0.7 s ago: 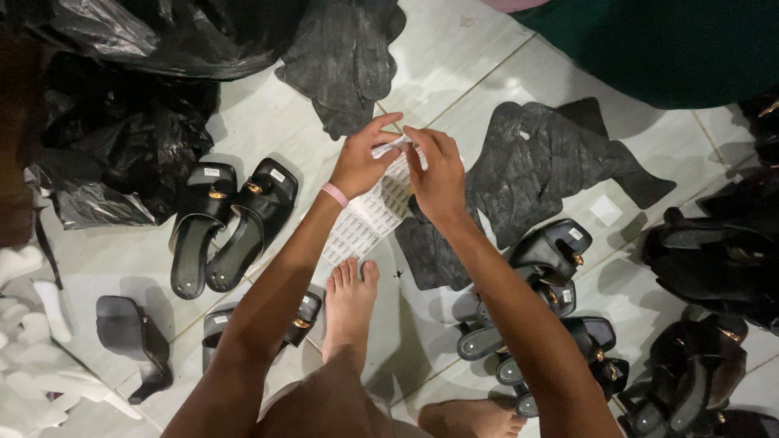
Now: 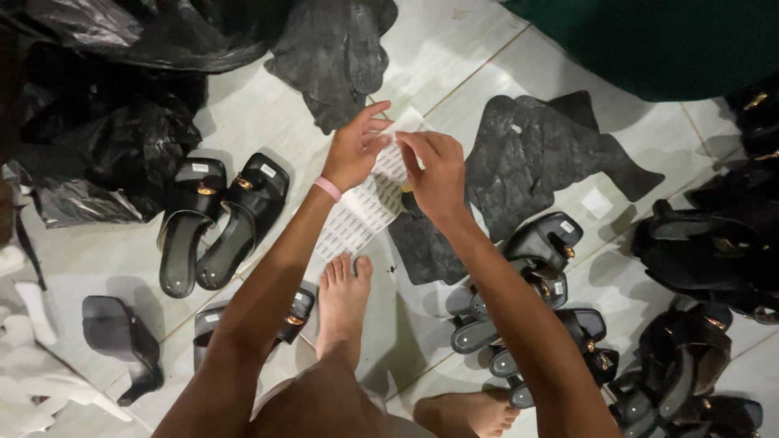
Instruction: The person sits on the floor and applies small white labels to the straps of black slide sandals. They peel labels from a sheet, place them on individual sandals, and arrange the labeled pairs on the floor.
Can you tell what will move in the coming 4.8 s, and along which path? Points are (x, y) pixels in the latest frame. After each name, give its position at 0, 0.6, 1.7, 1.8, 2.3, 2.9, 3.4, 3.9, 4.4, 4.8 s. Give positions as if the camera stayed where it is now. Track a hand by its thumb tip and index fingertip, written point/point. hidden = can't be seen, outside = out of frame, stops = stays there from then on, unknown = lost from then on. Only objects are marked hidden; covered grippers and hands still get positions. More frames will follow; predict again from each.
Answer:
black slide sandal with gold ornament: (567, 333) (567, 333) (567, 333) (567, 333) (567, 333) (541, 352) (556, 358) (558, 360) (572, 367) (580, 372)
small white label: hidden (554, 231) hidden hidden (622, 351) (589, 336) (577, 323) (576, 325) (578, 325) (582, 326)
small white label: hidden (575, 210) hidden hidden (642, 353) (613, 350) (604, 338) (605, 338) (617, 344) (609, 350)
left hand: (399, 130)/(400, 86) (522, 239)/(526, 222) (628, 347)/(632, 341) (613, 344)/(614, 339) (605, 331)/(615, 327) (573, 327)/(589, 322) (572, 325)/(587, 317) (577, 327)/(581, 315) (578, 325)/(583, 316) (583, 329)/(582, 314)
right hand: (401, 143)/(397, 127) (558, 281)/(570, 213) (641, 363)/(710, 370) (630, 363)/(692, 366) (611, 356)/(649, 355) (594, 342)/(608, 347) (581, 329)/(603, 337) (578, 330)/(603, 340) (579, 326)/(614, 346) (585, 349)/(608, 352)

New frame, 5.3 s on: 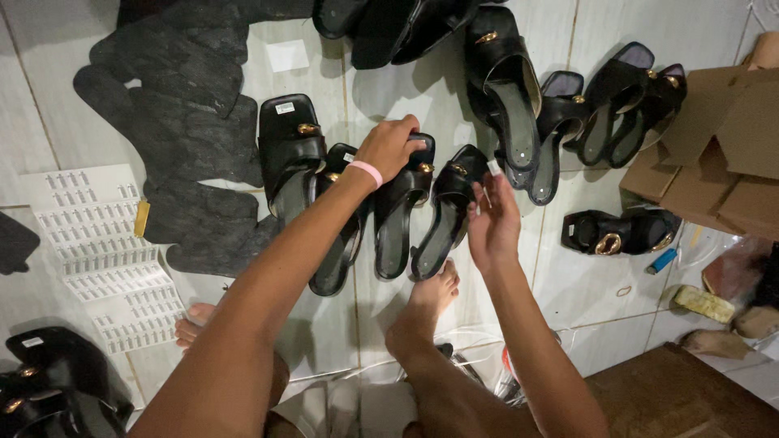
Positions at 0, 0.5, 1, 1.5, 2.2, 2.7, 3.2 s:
small white label: (493, 167) (482, 193) (483, 172) (486, 171) (477, 202) (483, 188) (471, 166)
left hand: (428, 141)/(417, 130) (419, 128)/(423, 119) (475, 191)/(472, 182) (482, 181)/(476, 175) (459, 204)/(460, 195) (437, 196)/(461, 173) (439, 189)/(449, 179)
right hand: (505, 181)/(496, 174) (497, 202)/(495, 193) (470, 210)/(482, 171) (464, 216)/(487, 170) (476, 209)/(483, 203) (493, 194)/(488, 191) (477, 168)/(474, 169)

